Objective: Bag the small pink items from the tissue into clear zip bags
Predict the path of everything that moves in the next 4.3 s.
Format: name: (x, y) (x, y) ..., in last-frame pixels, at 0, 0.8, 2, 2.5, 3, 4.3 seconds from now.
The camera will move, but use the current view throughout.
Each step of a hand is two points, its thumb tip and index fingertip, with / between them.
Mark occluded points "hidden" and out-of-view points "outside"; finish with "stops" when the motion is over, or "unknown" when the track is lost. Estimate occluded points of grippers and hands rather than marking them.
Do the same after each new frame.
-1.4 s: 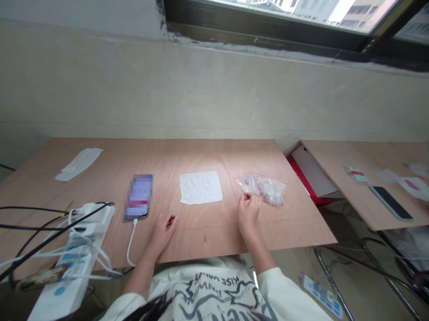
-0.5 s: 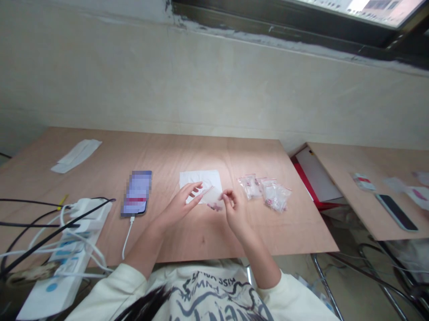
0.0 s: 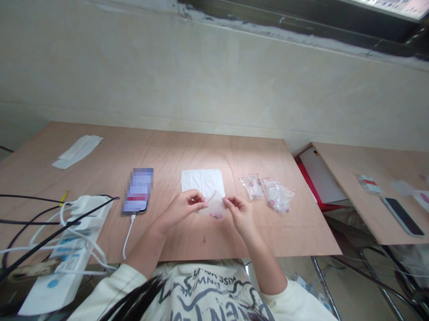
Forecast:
small clear zip bag: (215, 206) (198, 212) (201, 203) (203, 196) (194, 186) (194, 185)
left hand: (207, 205)/(203, 206) (201, 205)/(203, 205) (201, 197)/(200, 197) (197, 200)/(197, 194) (186, 188)/(184, 194) (188, 182)/(185, 181)
right hand: (224, 200)/(223, 202) (202, 208)/(200, 200) (202, 198)/(199, 209) (202, 192)/(199, 192) (206, 183)/(207, 184) (202, 184)/(205, 191)

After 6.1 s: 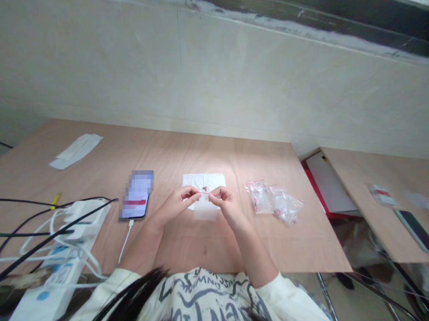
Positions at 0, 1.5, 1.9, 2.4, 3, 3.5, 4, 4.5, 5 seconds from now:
small clear zip bag: (204, 207) (198, 160) stops
small clear zip bag: hidden (259, 192) (266, 199) (212, 199) (198, 217) (203, 203) (202, 206) (191, 195) (191, 193)
left hand: (201, 195)/(202, 199) (182, 199)/(185, 200) (185, 204)/(189, 202) (206, 205)/(204, 211) (202, 211)/(200, 222) (199, 207)/(195, 214) (192, 205)/(192, 210) (180, 197)/(181, 199) (182, 196)/(180, 196)
right hand: (207, 196)/(213, 200) (257, 197)/(258, 195) (272, 197)/(269, 195) (216, 195)/(222, 194) (203, 208)/(205, 217) (203, 204)/(202, 205) (203, 199)/(202, 198) (201, 196)/(202, 200) (202, 195)/(204, 199)

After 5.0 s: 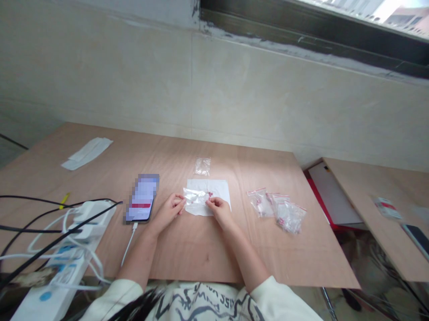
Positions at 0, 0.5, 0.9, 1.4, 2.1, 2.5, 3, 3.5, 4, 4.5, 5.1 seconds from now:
small clear zip bag: (196, 198) (199, 193) (201, 196) (206, 213) (207, 207) (209, 221) (206, 197) (199, 166) stops
small clear zip bag: hidden hidden hidden hidden hidden hidden hidden hidden (269, 201) (281, 191) (205, 217)
left hand: (186, 200)/(185, 200) (190, 199)/(188, 193) (191, 202)/(190, 193) (201, 196)/(202, 199) (203, 201)/(201, 205) (206, 206)/(206, 210) (188, 194)/(190, 200) (178, 202)/(179, 208) (184, 209)/(184, 218) (190, 200)/(192, 203) (201, 213)/(200, 217)
right hand: (206, 201)/(208, 205) (207, 199)/(208, 204) (212, 196)/(212, 201) (217, 198)/(211, 198) (215, 202)/(216, 206) (210, 203)/(213, 207) (211, 195)/(212, 200) (249, 182)/(256, 178) (259, 196)/(264, 197) (291, 187)/(285, 186) (209, 208)/(213, 207)

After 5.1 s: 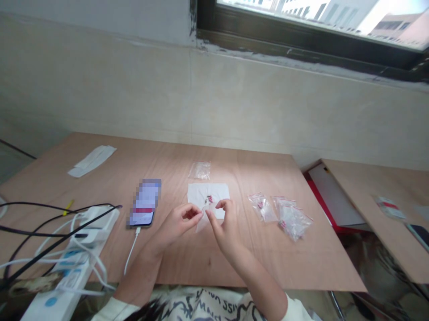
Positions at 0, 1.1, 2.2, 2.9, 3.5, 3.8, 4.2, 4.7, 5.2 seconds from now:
small clear zip bag: (206, 218) (202, 206) (196, 205) (199, 199) (197, 214) (204, 218) (208, 223) (212, 223) (204, 221)
left hand: (201, 215)/(201, 219) (188, 208)/(187, 200) (187, 204)/(186, 203) (192, 199)/(192, 198) (188, 203)/(188, 199) (201, 205)/(200, 210) (201, 210)/(200, 216) (207, 210)/(207, 216) (198, 204)/(197, 208)
right hand: (209, 210)/(214, 208) (204, 209)/(199, 212) unknown

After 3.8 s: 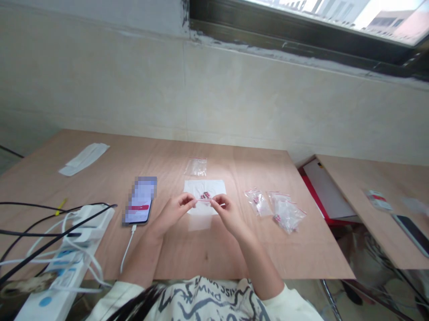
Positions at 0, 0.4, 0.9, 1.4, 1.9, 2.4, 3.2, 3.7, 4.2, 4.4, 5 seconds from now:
small clear zip bag: (200, 215) (204, 219) (207, 219) (200, 218) (197, 170) stops
small clear zip bag: (259, 202) (259, 202) (259, 202) (259, 202) (259, 202) (258, 202) (209, 211) (200, 214) (198, 213) (197, 216) (195, 212)
left hand: (197, 202)/(196, 206) (197, 206)/(196, 212) (203, 207)/(203, 212) (194, 201)/(194, 205) (176, 198)/(178, 201) (183, 209)/(184, 213) (202, 212)/(202, 216) (201, 216)/(202, 214) (197, 209)/(195, 215) (194, 209)/(192, 215) (188, 204)/(190, 207)
right hand: (212, 200)/(212, 203) (213, 204)/(214, 210) (207, 204)/(209, 208) (207, 208)/(210, 213) (227, 172)/(232, 168) (259, 201)/(256, 198) (213, 204)/(212, 205) (198, 212)/(199, 222) (202, 210)/(203, 218) (205, 214)/(209, 221) (201, 207)/(200, 205)

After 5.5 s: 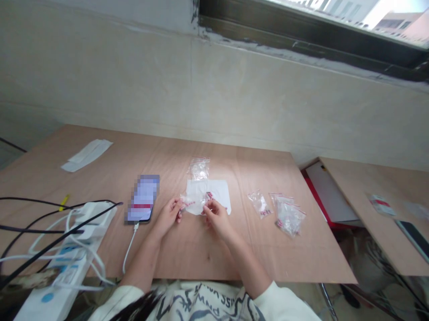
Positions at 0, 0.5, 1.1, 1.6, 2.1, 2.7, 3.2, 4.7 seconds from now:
small clear zip bag: (193, 203) (194, 199) (198, 196) (200, 193) (200, 193) (200, 193) (199, 194) (207, 217)
left hand: (185, 201)/(183, 205) (186, 201)/(182, 203) (192, 195)/(188, 196) (193, 194)/(189, 196) (194, 192)/(190, 194) (194, 194)/(190, 195) (191, 198)/(187, 199) (201, 208)/(201, 212)
right hand: (204, 205)/(206, 209) (206, 203)/(207, 206) (207, 201)/(208, 205) (208, 202)/(210, 205) (209, 201)/(210, 205) (209, 201)/(210, 205) (212, 198)/(212, 203) (212, 206)/(213, 211)

